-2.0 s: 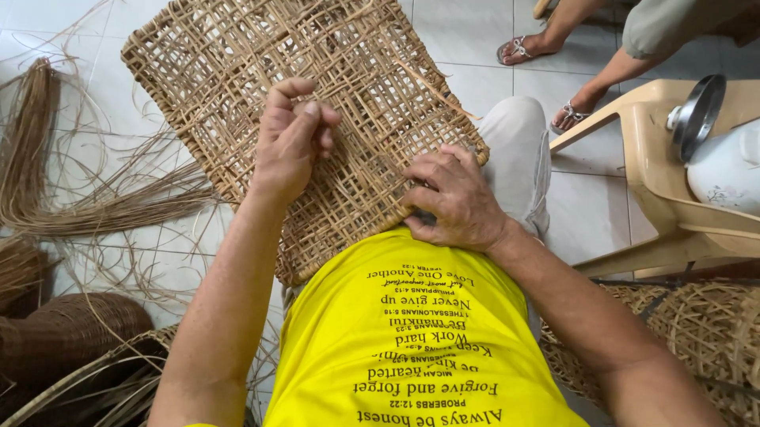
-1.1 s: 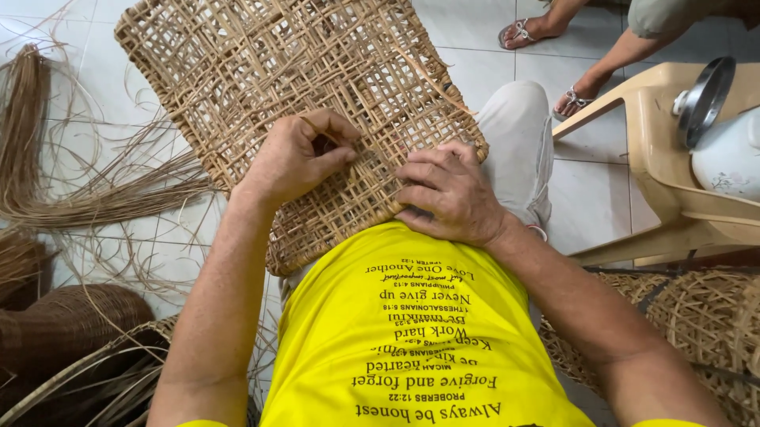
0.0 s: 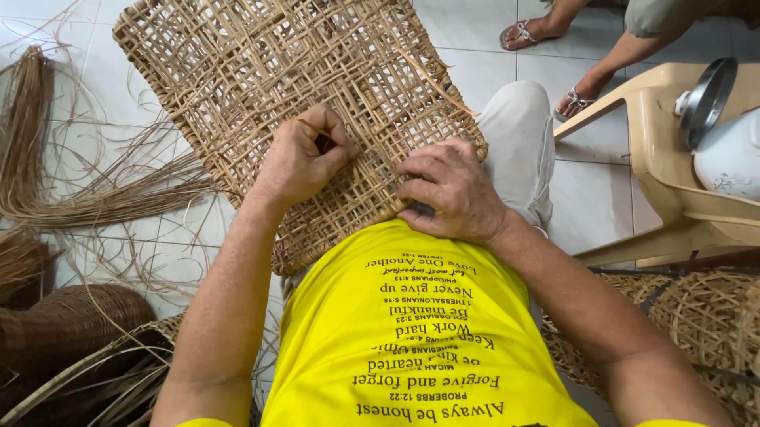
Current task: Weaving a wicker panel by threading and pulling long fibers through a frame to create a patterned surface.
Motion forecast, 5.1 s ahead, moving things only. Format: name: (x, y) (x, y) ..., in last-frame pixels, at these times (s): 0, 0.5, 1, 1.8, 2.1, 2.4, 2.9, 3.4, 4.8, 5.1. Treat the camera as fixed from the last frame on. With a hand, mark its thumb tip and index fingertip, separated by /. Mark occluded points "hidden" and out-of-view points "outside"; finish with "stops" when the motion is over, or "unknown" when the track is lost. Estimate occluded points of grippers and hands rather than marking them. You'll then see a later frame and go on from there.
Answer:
woven wicker panel: (305, 94) (298, 90) (300, 93) (289, 92) stops
thin wicker fiber strand: (355, 159) (355, 163) (354, 137) (358, 136) (365, 137) (354, 148) (345, 149) (340, 146) (342, 129) (337, 137)
left hand: (357, 156)/(349, 147) (356, 151)/(347, 143) (335, 116)/(335, 106) (341, 126)/(344, 103) (347, 174)/(346, 153) (347, 174)/(349, 159) (350, 194)/(360, 191) stops
right hand: (400, 206)/(401, 194) (389, 199)/(396, 189) (376, 173)/(371, 163) (362, 153)/(364, 139) (370, 161)/(363, 146) (371, 156)/(351, 143) (354, 149)/(337, 144) (345, 150)/(336, 129) (343, 124)/(336, 110) (335, 120)/(347, 125)

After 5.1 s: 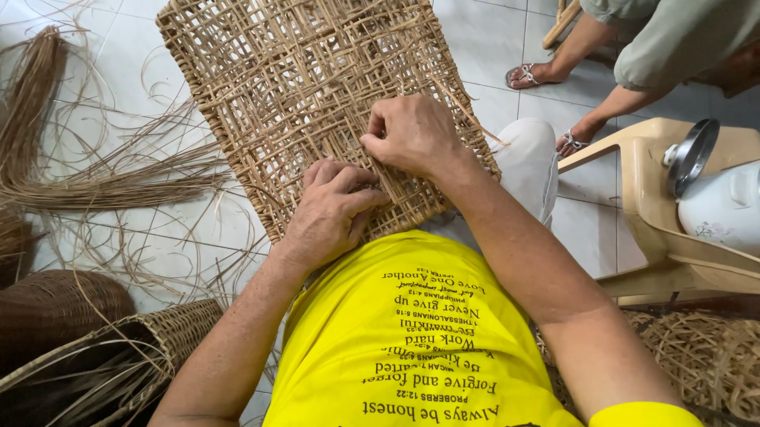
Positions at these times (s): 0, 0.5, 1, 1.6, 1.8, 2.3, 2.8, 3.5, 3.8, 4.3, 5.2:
thin wicker fiber strand: (366, 147) (370, 152) (379, 158) (372, 153) (379, 145) (403, 180) (403, 185) (400, 180) (400, 172) (413, 184) (401, 188)
left hand: (374, 205)/(384, 202) (374, 204)/(383, 202) (376, 205)/(384, 202) (373, 204)/(383, 201) (374, 204)/(383, 201) (373, 205)/(384, 202) (375, 206)/(382, 201) (377, 206)/(389, 192) (376, 208)/(387, 185) (373, 210)/(387, 202) (374, 204)/(378, 183)
right hand: (366, 131)/(376, 137) (371, 138)/(376, 143) (380, 150)/(378, 146) (380, 147)/(363, 148) (388, 148)/(374, 147) (403, 172)/(395, 169) (404, 177)/(394, 176) (403, 171)/(392, 169) (403, 168)/(394, 163) (411, 171)/(404, 169) (412, 199)/(399, 196)

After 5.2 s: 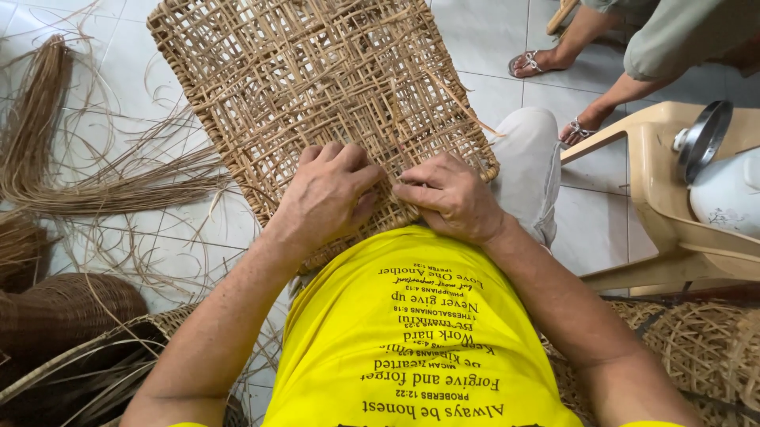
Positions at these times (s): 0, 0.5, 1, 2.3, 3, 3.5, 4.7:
woven wicker panel: (323, 96) (312, 91) (307, 88) (323, 99) stops
left hand: (370, 201)/(373, 179) (375, 203)/(379, 176) (387, 198)/(374, 183) (377, 160)/(373, 160) (399, 181)/(402, 178) (386, 180)/(390, 176) (372, 198)/(373, 185)
right hand: (407, 194)/(394, 192) (409, 196)/(395, 192) (412, 198)/(397, 192) (414, 187)/(396, 162) (405, 179)/(403, 173) (426, 193)/(411, 184) (399, 178)/(399, 178)

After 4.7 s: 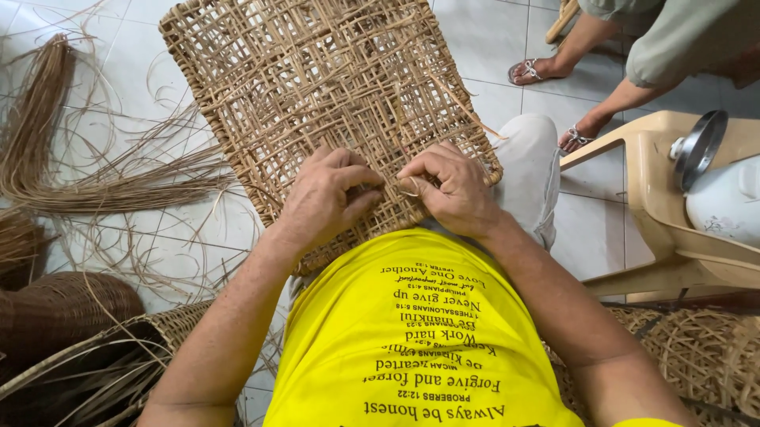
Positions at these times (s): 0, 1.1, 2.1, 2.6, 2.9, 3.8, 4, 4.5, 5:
thin wicker fiber strand: (408, 187) (389, 170) (393, 184) (400, 203) (398, 200) (392, 189) (392, 184) (392, 188) (397, 193)
left hand: (376, 198)/(377, 185) (375, 199)/(378, 182) (376, 196)/(387, 168) (381, 197)/(386, 181) (384, 189)/(383, 183) (384, 169)/(372, 171) (381, 177)/(373, 173) (378, 200)/(371, 174) (381, 199)/(380, 185)
right hand: (403, 179)/(403, 179) (395, 163)/(394, 168) (408, 191)/(395, 192) (408, 199)/(398, 197) (406, 199)/(398, 198) (405, 195)/(401, 193) (410, 198)/(397, 184) (402, 184)/(395, 186) (408, 205)/(400, 202)

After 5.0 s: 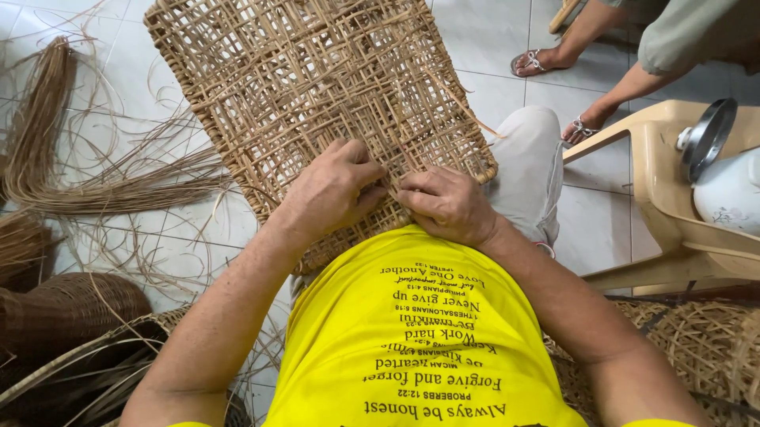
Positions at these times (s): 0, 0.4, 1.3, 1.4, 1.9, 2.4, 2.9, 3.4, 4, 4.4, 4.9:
left hand: (379, 196)/(378, 183) (382, 201)/(379, 184) (381, 203)/(377, 185) (380, 199)/(379, 181) (377, 196)/(379, 188) (382, 194)/(375, 187) (382, 194)/(378, 182) (382, 189)/(377, 166) (381, 188)/(379, 174) (382, 192)/(381, 177) (382, 177)/(371, 179)

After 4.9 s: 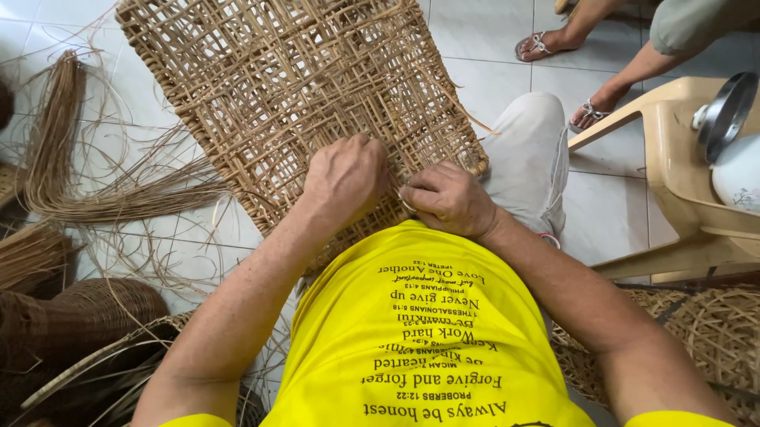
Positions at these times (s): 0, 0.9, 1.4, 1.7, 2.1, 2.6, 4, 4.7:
woven wicker panel: (303, 91) (306, 91) (304, 91) (297, 89) (304, 91) (321, 94) (313, 98) (305, 96)
thin wicker fiber strand: (400, 197) (386, 176) (386, 176) (367, 154) (366, 151) (369, 138) (367, 141) (369, 147)
left hand: (380, 174)/(369, 176) (370, 158)/(361, 158) (372, 161)/(366, 159) (336, 113)/(328, 114) (332, 107)/(324, 108) (328, 111)/(324, 116) (362, 136)/(351, 135) (351, 154)/(354, 133)
right hand: (408, 201)/(407, 197) (400, 197)/(395, 184) (394, 197)/(395, 183) (394, 194)/(395, 189) (407, 192)/(397, 188) (414, 165)/(407, 158) (377, 151)/(364, 152) (390, 144)/(382, 144)

